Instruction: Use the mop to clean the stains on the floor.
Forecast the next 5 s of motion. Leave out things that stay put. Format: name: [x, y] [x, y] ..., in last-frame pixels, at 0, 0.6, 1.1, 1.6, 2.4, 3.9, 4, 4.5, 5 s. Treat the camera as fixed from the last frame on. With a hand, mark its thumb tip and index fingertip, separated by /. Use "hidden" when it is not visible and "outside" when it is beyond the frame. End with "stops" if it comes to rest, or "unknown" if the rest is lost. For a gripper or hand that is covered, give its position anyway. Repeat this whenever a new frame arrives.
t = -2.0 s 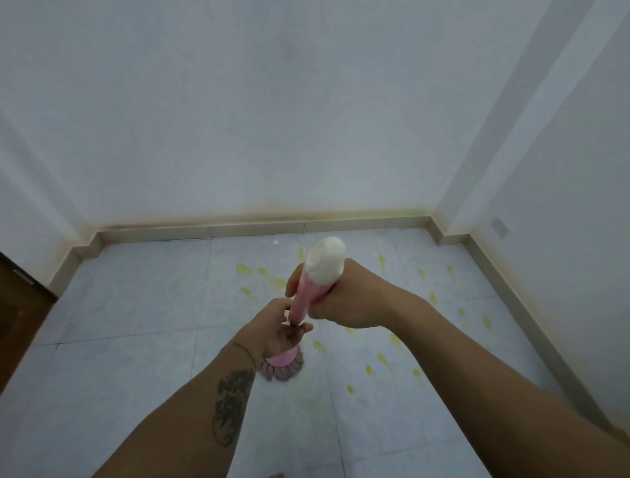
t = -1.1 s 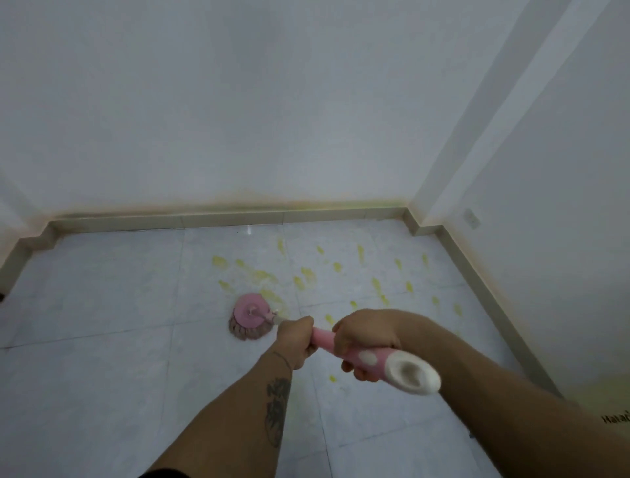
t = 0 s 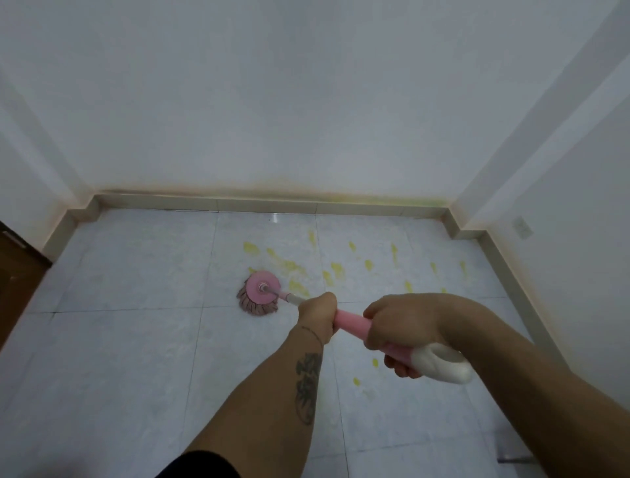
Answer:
pink spin mop: [340, 318] [324, 290] [297, 273] [329, 315] [267, 336] [345, 260] [343, 259] [423, 324] [471, 333]
left hand: [332, 307]/[327, 307] [323, 285]/[323, 287] [294, 258]/[292, 264] [325, 302]/[323, 308] [264, 316]/[259, 320] [339, 249]/[338, 255] [337, 249]/[336, 255] [412, 310]/[408, 314] [459, 319]/[450, 322]
right hand: [373, 342]/[368, 338] [349, 288]/[352, 300] [304, 276]/[305, 281] [356, 317]/[360, 325] [278, 348]/[276, 344] [356, 261]/[355, 267] [354, 262]/[354, 268] [457, 330]/[451, 333] [517, 340]/[503, 336]

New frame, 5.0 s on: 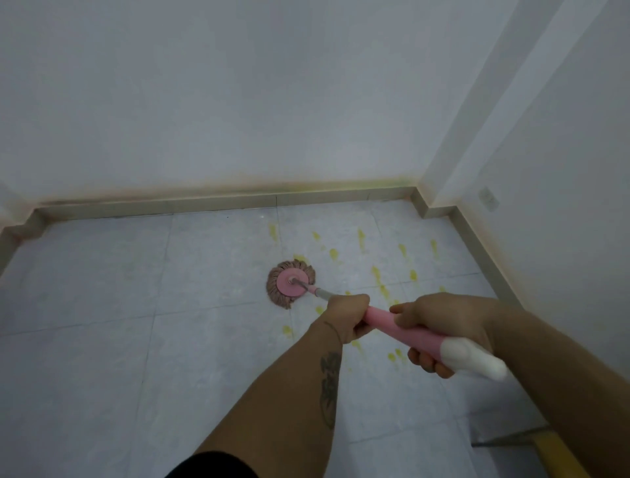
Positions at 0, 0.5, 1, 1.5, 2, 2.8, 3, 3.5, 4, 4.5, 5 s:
pink spin mop: [371, 315] [305, 230] [337, 273] [474, 457] [398, 429] outside outside outside outside [498, 368] [502, 358]
left hand: [370, 301]/[364, 305] [307, 221]/[306, 231] [337, 262]/[335, 272] [445, 417]/[449, 429] [379, 396]/[386, 403] outside [425, 465]/[424, 474] [514, 477]/outside outside [474, 346]/[463, 348] [474, 339]/[465, 340]
right hand: [399, 320]/[394, 316] [312, 228]/[314, 236] [355, 273]/[354, 277] outside/[521, 452] [451, 468]/[431, 446] outside outside outside outside [575, 395]/[553, 392] [579, 383]/[587, 403]

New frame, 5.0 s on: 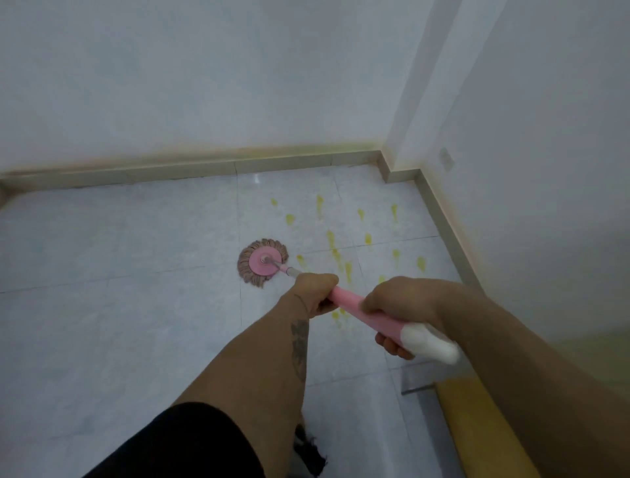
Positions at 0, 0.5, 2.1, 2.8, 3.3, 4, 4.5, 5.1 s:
pink spin mop: [338, 295] [491, 440] [381, 222] [501, 307] [398, 195] [454, 251] [572, 343] [460, 211]
left hand: [337, 283]/[333, 284] [466, 399]/[468, 406] [379, 219]/[375, 222] [490, 294]/[483, 300] [394, 196]/[396, 197] [444, 246]/[443, 249] [554, 329]/[557, 330] [456, 211]/[449, 216]
right hand: [364, 308]/[374, 327] outside [397, 221]/[404, 236] [548, 329]/[573, 352] [408, 189]/[417, 192] [475, 252]/[486, 259] outside [475, 204]/[482, 211]

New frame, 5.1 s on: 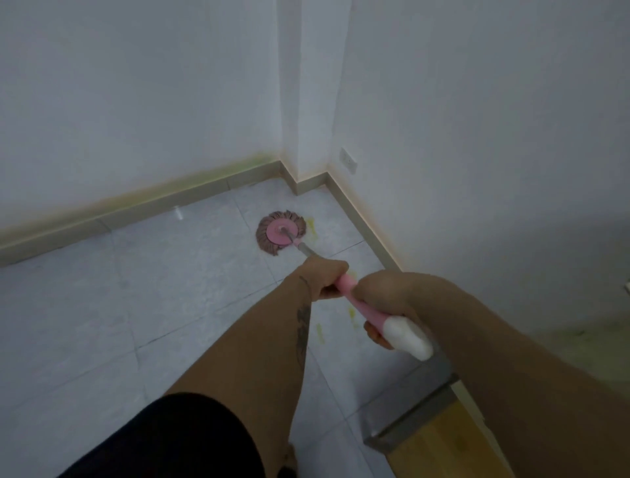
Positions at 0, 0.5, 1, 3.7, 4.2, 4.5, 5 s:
pink spin mop: [345, 283] [412, 298] [457, 322] outside outside outside outside
left hand: [347, 270]/[342, 274] [405, 287]/[405, 293] [447, 306]/[442, 310] unknown
right hand: [354, 289]/[362, 306] [434, 307]/[449, 327] [496, 330]/[513, 355] outside outside outside outside

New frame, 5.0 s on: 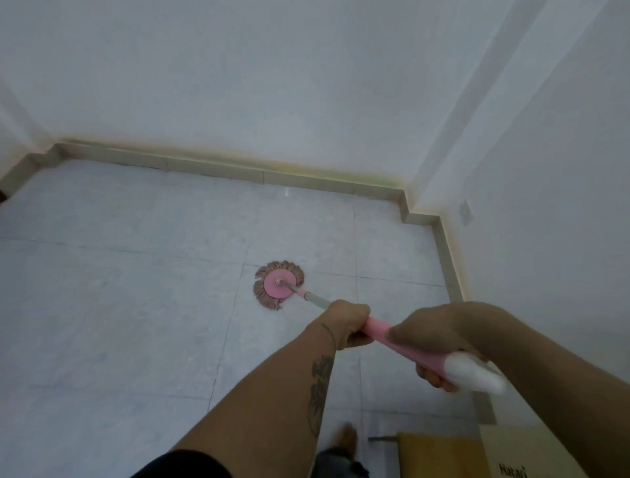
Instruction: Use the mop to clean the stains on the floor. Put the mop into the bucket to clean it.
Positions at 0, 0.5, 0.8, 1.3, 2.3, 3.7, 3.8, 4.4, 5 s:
pink spin mop: [371, 326] [320, 243] [244, 208] [10, 211] outside outside outside outside outside
left hand: [366, 311]/[364, 318] [314, 237]/[313, 242] [234, 204]/[234, 208] [2, 208]/[1, 215] outside outside outside outside outside
right hand: [387, 332]/[410, 358] [339, 235]/[362, 248] [257, 194]/[283, 208] [11, 191]/[62, 200] outside unknown

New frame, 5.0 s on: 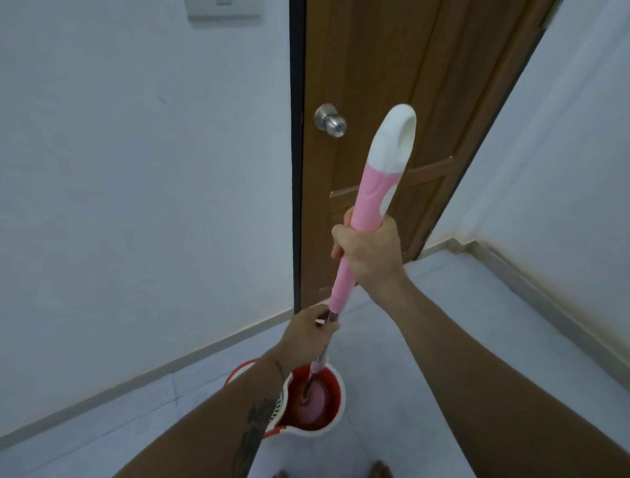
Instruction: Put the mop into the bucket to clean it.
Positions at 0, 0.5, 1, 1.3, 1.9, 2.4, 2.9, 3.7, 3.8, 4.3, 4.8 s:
pink spin mop: [334, 312] [335, 289] [326, 275] [312, 276] [312, 233] [290, 235] [269, 295] [243, 274] [239, 279] [236, 287] [246, 288]
left hand: [336, 321]/[339, 316] [336, 306]/[340, 299] [326, 309]/[329, 300] [317, 311]/[319, 307] [317, 287]/[319, 287] [288, 287]/[285, 288] [272, 328]/[272, 323] [252, 310]/[251, 312] [248, 308]/[249, 311] [245, 317]/[241, 317] [251, 317]/[252, 317]
right hand: [330, 232]/[340, 223] [325, 207]/[340, 179] [309, 233]/[315, 228] [294, 241]/[300, 224] [291, 179]/[294, 172] [289, 172]/[293, 160] [269, 274]/[260, 264] [224, 239]/[225, 222] [228, 251]/[235, 232] [223, 257]/[221, 244] [253, 278]/[252, 258]

